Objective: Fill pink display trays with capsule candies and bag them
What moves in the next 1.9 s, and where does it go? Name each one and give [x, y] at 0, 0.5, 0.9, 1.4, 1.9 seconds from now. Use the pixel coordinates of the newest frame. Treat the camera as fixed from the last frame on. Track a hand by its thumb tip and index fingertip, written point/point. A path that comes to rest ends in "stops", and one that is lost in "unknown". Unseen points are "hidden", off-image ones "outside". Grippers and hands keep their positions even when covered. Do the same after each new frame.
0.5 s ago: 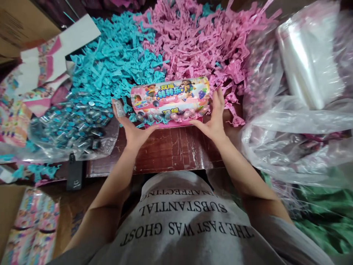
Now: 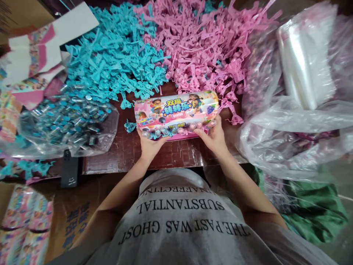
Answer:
left hand: [169, 136]/[140, 120] [174, 143]/[143, 122] [180, 136]/[180, 125] [181, 121]/[176, 107] [178, 120]/[175, 103]
right hand: [195, 132]/[208, 110] [179, 137]/[182, 112] [177, 130]/[176, 108] [176, 137]/[181, 101] [226, 87]/[244, 44]

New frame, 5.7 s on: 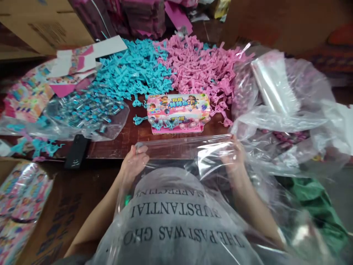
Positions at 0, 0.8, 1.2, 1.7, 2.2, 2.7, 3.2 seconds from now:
clear plastic bag: [185, 199] [178, 203] [178, 196] [174, 185] [183, 179] [185, 185] [175, 188]
left hand: [138, 142]/[136, 153] [156, 168]/[155, 163] [150, 176]/[145, 174] [140, 167]/[141, 170] [136, 151]/[133, 146] [146, 170]/[141, 165] [131, 182]/[130, 180]
right hand: [228, 136]/[219, 149] [207, 165]/[217, 166] [210, 176]/[218, 176] [214, 168]/[209, 170] [224, 160]/[224, 155] [220, 173]/[225, 170] [216, 181]/[219, 184]

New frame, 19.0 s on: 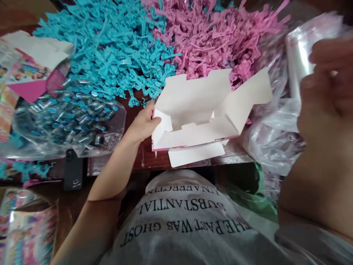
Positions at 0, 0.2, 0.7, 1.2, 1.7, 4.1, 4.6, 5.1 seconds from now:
white and pink folding display carton: [196, 119] [194, 123] [199, 132] [194, 132] [261, 73] [197, 114] [193, 121] [207, 82]
left hand: [163, 120]/[162, 109] [169, 114]/[166, 103] [169, 114]/[167, 102] [175, 154]/[175, 157] [235, 138]/[223, 111] [177, 137]/[166, 140] [157, 132]/[169, 123] [172, 82]/[166, 87]
right hand: [224, 120]/[217, 107] [219, 117]/[221, 90] [218, 112]/[216, 116] [204, 125]/[210, 120] unknown

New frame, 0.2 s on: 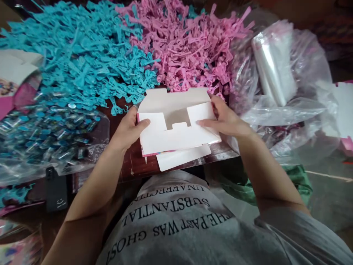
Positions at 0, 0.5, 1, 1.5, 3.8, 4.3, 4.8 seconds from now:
white and pink folding display carton: [178, 127] [183, 135] [177, 136] [225, 81] [182, 117] [178, 125] [186, 87]
left hand: [152, 121]/[148, 110] [152, 120]/[150, 108] [160, 160]/[162, 162] [213, 140]/[200, 116] [164, 142]/[154, 146] [145, 138]/[155, 128] [152, 89]/[148, 93]
right hand: [201, 119]/[200, 93] [197, 116]/[198, 118] [186, 129]/[193, 123] unknown

